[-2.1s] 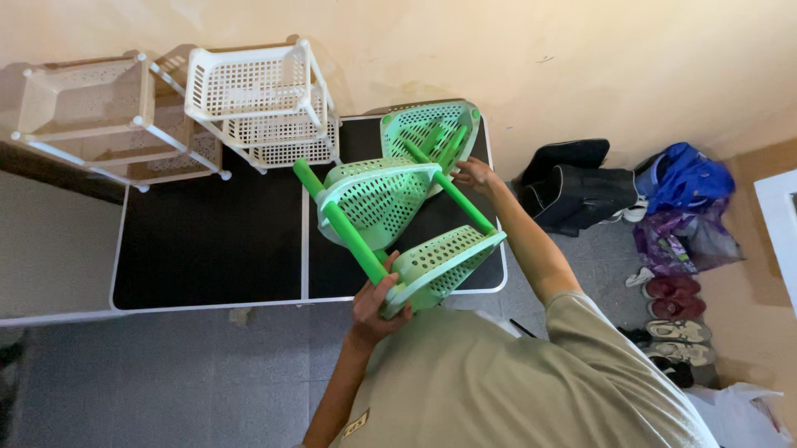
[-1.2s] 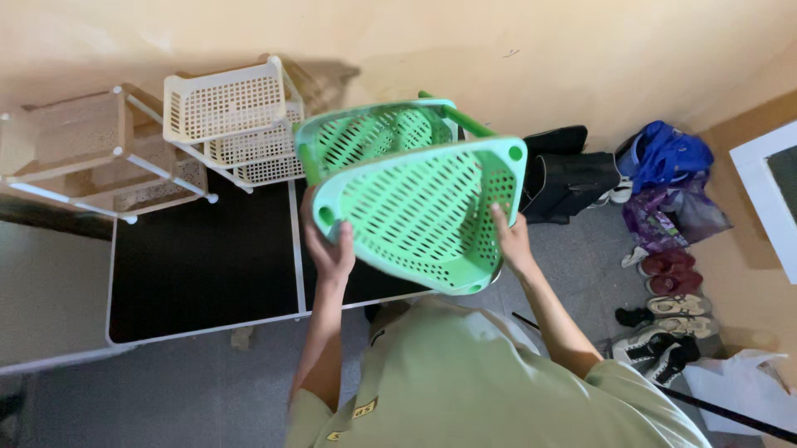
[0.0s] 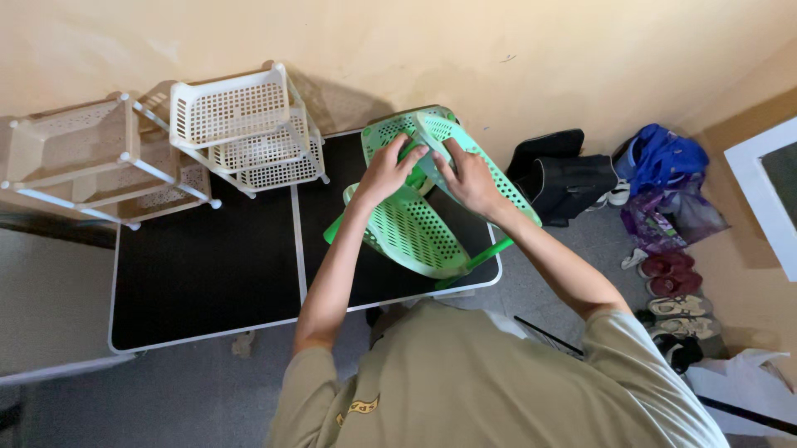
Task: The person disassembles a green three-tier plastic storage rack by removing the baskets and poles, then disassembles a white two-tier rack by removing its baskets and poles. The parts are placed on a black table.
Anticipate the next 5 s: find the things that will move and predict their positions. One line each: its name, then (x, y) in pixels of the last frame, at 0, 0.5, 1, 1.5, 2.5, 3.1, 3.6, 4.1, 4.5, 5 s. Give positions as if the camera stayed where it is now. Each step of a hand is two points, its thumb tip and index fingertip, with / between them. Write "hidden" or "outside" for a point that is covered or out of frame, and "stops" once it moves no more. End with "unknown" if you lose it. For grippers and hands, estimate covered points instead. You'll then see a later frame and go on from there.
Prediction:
green triangular basket (upper tier): (473, 168) (481, 170) (482, 168) (469, 185) (463, 151) (481, 131) (492, 159) (471, 151) (456, 128) (469, 151)
green triangular basket (lower tier): (411, 234) (446, 261) (454, 265) (445, 276) (434, 254) (432, 228) (453, 251) (449, 254) (427, 240) (437, 240)
long green pole: (492, 251) (525, 215) (531, 210) (511, 259) (496, 218) (427, 151) (402, 162) (394, 181) (383, 129) (399, 154)
long green pole: (392, 168) (419, 184) (421, 182) (420, 201) (459, 226) (528, 225) (538, 233) (527, 237) (492, 214) (451, 188)
long green pole: hidden hidden hidden hidden (397, 156) (407, 132) (445, 186) (458, 191) (499, 211) (520, 235)
short green leg tube: (334, 229) (389, 283) (395, 286) (390, 296) (404, 304) (475, 282) (504, 288) (504, 289) hidden hidden
short green leg tube: (447, 281) (496, 288) (507, 291) (494, 304) hidden hidden hidden (375, 236) (347, 222) (372, 249)
short green leg tube: hidden hidden hidden hidden (367, 224) (391, 256) (409, 280) (421, 288) (459, 293) (487, 289)
left hand: (421, 151)/(414, 146) (442, 168)/(421, 151) (440, 170)/(422, 160) (441, 187)/(426, 169) (432, 177)/(430, 168) (415, 140)/(406, 135) (466, 191)/(456, 178) (478, 198)/(465, 193) (404, 147)/(379, 129) (406, 159)/(400, 147)
right hand: (435, 164)/(442, 151) (438, 141)/(457, 142) (435, 144)/(456, 150) (427, 157)/(445, 147) (467, 136)/(457, 124) (522, 176)/(527, 148) (447, 149)/(454, 138) (456, 134)/(453, 124) (520, 121)/(521, 134) (492, 170)/(506, 149)

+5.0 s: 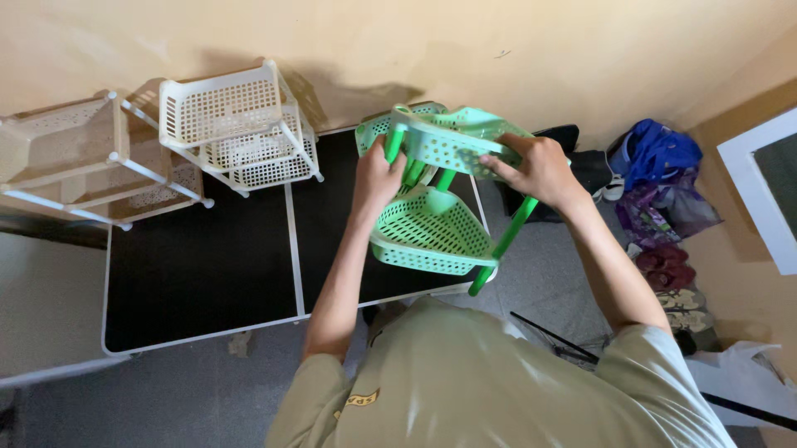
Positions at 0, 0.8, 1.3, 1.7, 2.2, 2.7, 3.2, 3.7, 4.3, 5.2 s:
green triangular basket (upper tier): (463, 143) (450, 134) (464, 110) (450, 141) (439, 194) (435, 186) (422, 182) (412, 176) stops
green triangular basket (lower tier): (431, 233) (423, 243) (397, 237) (351, 254) (328, 261) (320, 266) (318, 259) (339, 223) (408, 137) (375, 110)
long green pole: (394, 147) (428, 191) (382, 221) (323, 264) (299, 275) (292, 282) (286, 280) (308, 274) (421, 148) (362, 74)
long green pole: (445, 180) (386, 164) (369, 155) (309, 176) (273, 191) (265, 197) (262, 185) (298, 118) (474, 43) (477, 86)
long green pole: (513, 228) (485, 203) (462, 203) (410, 205) (378, 204) (369, 206) (370, 200) (420, 179) (510, 180) (409, 187)
short green leg tube: (365, 241) (408, 288) (363, 300) (331, 331) (319, 338) (316, 344) (312, 340) (327, 249) (339, 179) (296, 66)
short green leg tube: (479, 281) (471, 264) (438, 257) (404, 260) (381, 258) (375, 259) (374, 252) hidden hidden hidden
left hand: (400, 152)/(394, 139) (450, 180)/(433, 167) (398, 220)/(390, 212) (337, 257)/(328, 255) (314, 265)/(303, 268) (306, 274)/(299, 276) (303, 272)/(292, 277) (326, 266)/(316, 272) (376, 225)/(337, 215) (350, 141)/(339, 124)
right hand: (485, 163)/(500, 142) (450, 101)/(451, 95) (543, 53)/(529, 58) (514, 176)/(503, 149) (451, 271)/(433, 250) (423, 254)/(404, 227) (407, 257)/(393, 222) (414, 218)/(428, 178) (463, 178)/(459, 169) (415, 192)/(421, 180)

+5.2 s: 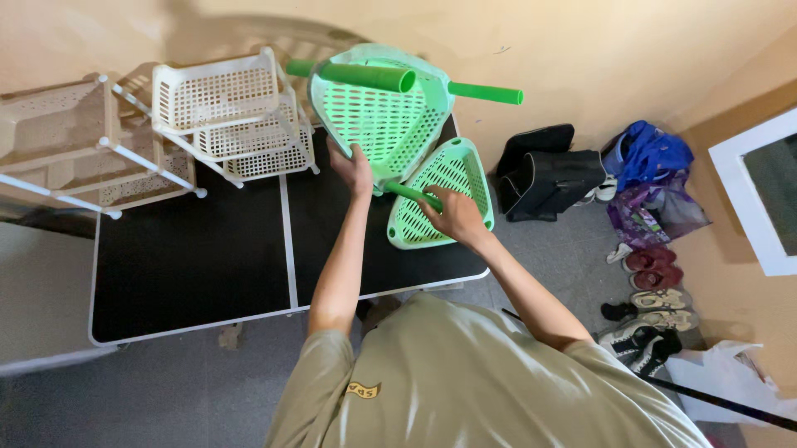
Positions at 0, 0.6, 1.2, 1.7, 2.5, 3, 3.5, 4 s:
green triangular basket (lower tier): (380, 115) (392, 118) (432, 127) (433, 115) (425, 137) (424, 136) (420, 129) (396, 123)
long green pole: (367, 77) (380, 67) (502, 96) (491, 74) (443, 174) (434, 191) (424, 183) (450, 219)
long green pole: (486, 92) (501, 115) (494, 192) (503, 175) (501, 158) (499, 154) (494, 148) (481, 132)
long green pole: (413, 194) (413, 201) (411, 209) (415, 202) (415, 232) (412, 226) (402, 216) (385, 208)
short green leg tube: hidden hidden hidden hidden hidden (449, 97) (448, 86) (428, 69)
short green leg tube: (300, 68) (317, 61) (435, 44) (421, 31) (378, 103) (379, 113) (372, 102) (329, 92)
left hand: (353, 145)/(343, 127) (360, 141)/(354, 126) (395, 160)/(387, 137) (394, 151)/(384, 126) (389, 144)/(379, 116) (394, 147)/(387, 121) (385, 138)/(381, 120) (344, 130)/(333, 107)
right hand: (420, 200)/(426, 187) (422, 212)/(432, 207) (403, 206)/(414, 216) (407, 203)/(418, 214) (451, 181)/(425, 190) (433, 185)/(420, 178) (423, 182)/(409, 168) (454, 225)/(440, 205)

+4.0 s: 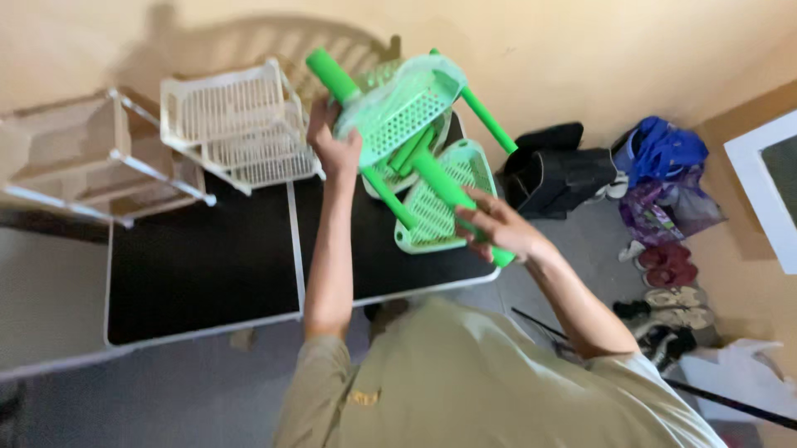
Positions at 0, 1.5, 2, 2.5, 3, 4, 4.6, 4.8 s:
green triangular basket (lower tier): (401, 109) (404, 133) (418, 118) (415, 114) (397, 96) (364, 139) (416, 106) (411, 93)
long green pole: (488, 119) (463, 154) (428, 155) (439, 142) (481, 128) (461, 187) stops
long green pole: (389, 197) hidden (490, 130) (478, 129) (491, 101) (476, 141) (439, 151) (404, 161)
short green leg tube: (435, 53) (395, 67) (370, 74) (384, 59) (332, 33) (263, 121) (334, 146) (318, 152)
short green leg tube: (333, 76) (357, 174) (351, 159) (345, 143) hidden hidden (469, 49) (444, 32)
short green leg tube: hidden hidden (446, 70) (439, 66) (433, 35) (423, 67) (386, 62) (344, 90)
left hand: (348, 116)/(337, 92) (371, 164)/(318, 127) (383, 113)/(380, 90) (391, 104)/(389, 86) (353, 89)/(345, 68) (298, 146)/(293, 137) (352, 171)/(306, 136) (371, 130)/(348, 97)
right hand: (460, 214)/(445, 194) (451, 146)/(438, 151) (417, 158)/(412, 156) (428, 150)/(422, 156) (475, 146)/(465, 148) (499, 110)/(461, 142) (432, 160)/(422, 154) (403, 184)/(392, 167)

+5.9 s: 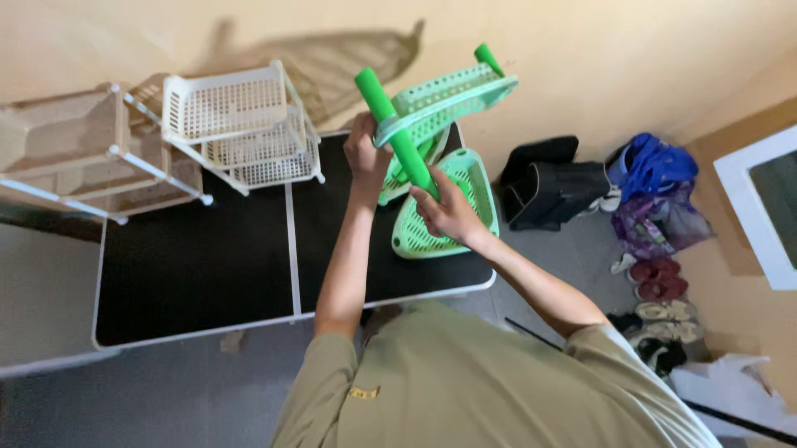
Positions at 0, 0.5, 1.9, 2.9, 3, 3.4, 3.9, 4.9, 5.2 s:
green triangular basket (lower tier): (445, 106) (449, 107) (408, 126) (358, 192) (364, 176) (395, 182) (378, 197) (338, 126) (338, 138)
long green pole: (415, 168) (418, 165) (473, 217) (473, 199) stops
short green leg tube: hidden hidden hidden (433, 276) (442, 253) (450, 224) (423, 213) (398, 146) (466, 150)
short green leg tube: (487, 59) (494, 62) (449, 38) (359, 86) (364, 79) (379, 102) (403, 138) (388, 101) (412, 106)
short green leg tube: (374, 95) (382, 92) (323, 116) hidden hidden hidden hidden (325, 193) (333, 203)
left hand: (387, 123)/(382, 114) (392, 120)/(388, 112) (348, 144)/(344, 134) (328, 223)/(342, 212) (332, 219)/(345, 205) (341, 227)/(381, 236) (409, 207)/(387, 211) (303, 122)/(303, 125) (256, 132)/(274, 142)
right hand: (414, 196)/(413, 180) (420, 192)/(416, 176) (482, 215)/(472, 216) (463, 216)/(432, 228) (448, 250)/(432, 240) (444, 228)/(449, 234) (426, 215)/(421, 226) (400, 147)/(399, 161) (458, 126)/(448, 138)

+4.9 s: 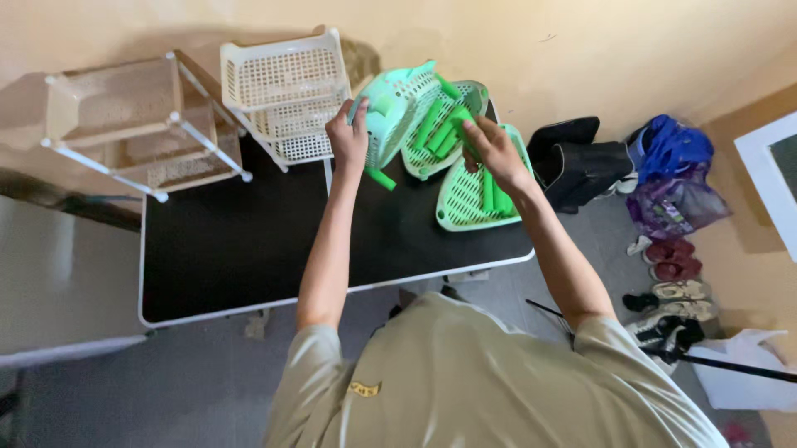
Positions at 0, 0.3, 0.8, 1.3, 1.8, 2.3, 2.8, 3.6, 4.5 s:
green triangular basket (lower tier): (396, 112) (396, 124) (386, 150) (395, 181) (397, 176) (368, 164) (384, 203) (418, 201) (377, 198)
short green leg tube: (464, 127) (516, 137) (496, 147) (434, 161) (428, 172) (509, 154) (423, 175) (434, 187) (391, 203)
short green leg tube: (447, 87) (471, 92) (482, 117) (407, 152) (406, 159) (489, 143) (387, 166) (423, 149) (412, 168)
short green leg tube: (381, 178) (389, 188) (408, 206) hidden hidden hidden hidden hidden hidden
left hand: (365, 108)/(361, 112) (319, 117)/(333, 129) (282, 150)/(302, 151) (401, 127)/(397, 152) (399, 134)/(395, 153) (406, 212)/(395, 190) (424, 294)/(413, 270) (353, 237)/(350, 208) (337, 194)/(337, 196)
right hand: (468, 127)/(464, 141) (510, 112)/(498, 125) (490, 105)/(469, 116) (403, 162)/(405, 170) (403, 168)/(410, 181) (482, 143)/(479, 132) (414, 190)/(423, 148) (490, 185)/(480, 181) (444, 255)/(438, 242)

